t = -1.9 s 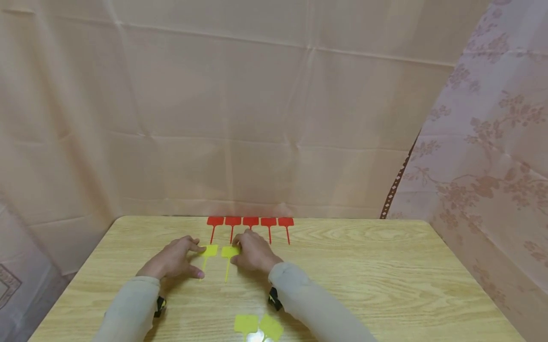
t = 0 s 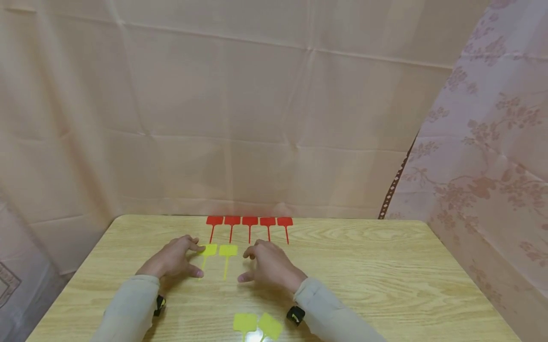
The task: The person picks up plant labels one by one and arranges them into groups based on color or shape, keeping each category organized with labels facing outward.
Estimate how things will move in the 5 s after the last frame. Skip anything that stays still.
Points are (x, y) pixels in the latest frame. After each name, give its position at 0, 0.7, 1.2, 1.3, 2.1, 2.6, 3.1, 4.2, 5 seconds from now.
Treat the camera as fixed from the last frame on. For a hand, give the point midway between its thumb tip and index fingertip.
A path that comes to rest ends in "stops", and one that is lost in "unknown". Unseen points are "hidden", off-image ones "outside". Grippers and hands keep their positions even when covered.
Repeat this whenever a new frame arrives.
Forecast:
yellow T-shaped plant label: (270, 328) (270, 328) (269, 326) (269, 326) (275, 316) (275, 319) (276, 315) (275, 309) (277, 269)
right hand: (242, 269) (262, 302) (271, 326) (272, 326) (277, 318) (281, 317) (281, 312) (279, 307) (281, 268)

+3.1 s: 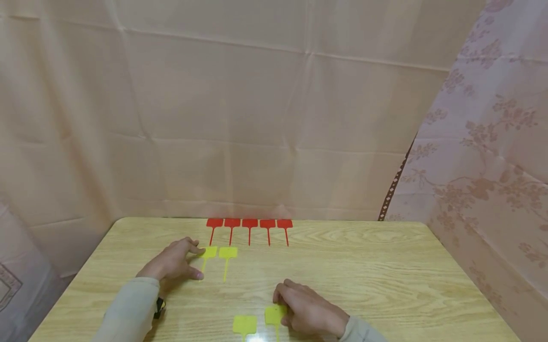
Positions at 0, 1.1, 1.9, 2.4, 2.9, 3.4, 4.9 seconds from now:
yellow T-shaped plant label: (276, 316) (275, 310) (276, 271) (274, 266) (264, 263) (255, 259) (248, 256)
right hand: (281, 314) (278, 309) (280, 269) (278, 264) (268, 261) (259, 257) (254, 254)

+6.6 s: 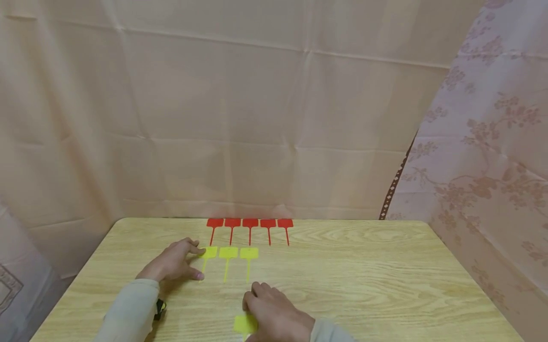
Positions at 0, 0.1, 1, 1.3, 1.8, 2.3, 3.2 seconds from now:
yellow T-shaped plant label: (245, 325) (246, 323) (248, 323) (248, 318) (258, 293) (271, 261) (270, 255)
right hand: (247, 330) (247, 330) (248, 327) (249, 317) (259, 288) (273, 257) (272, 252)

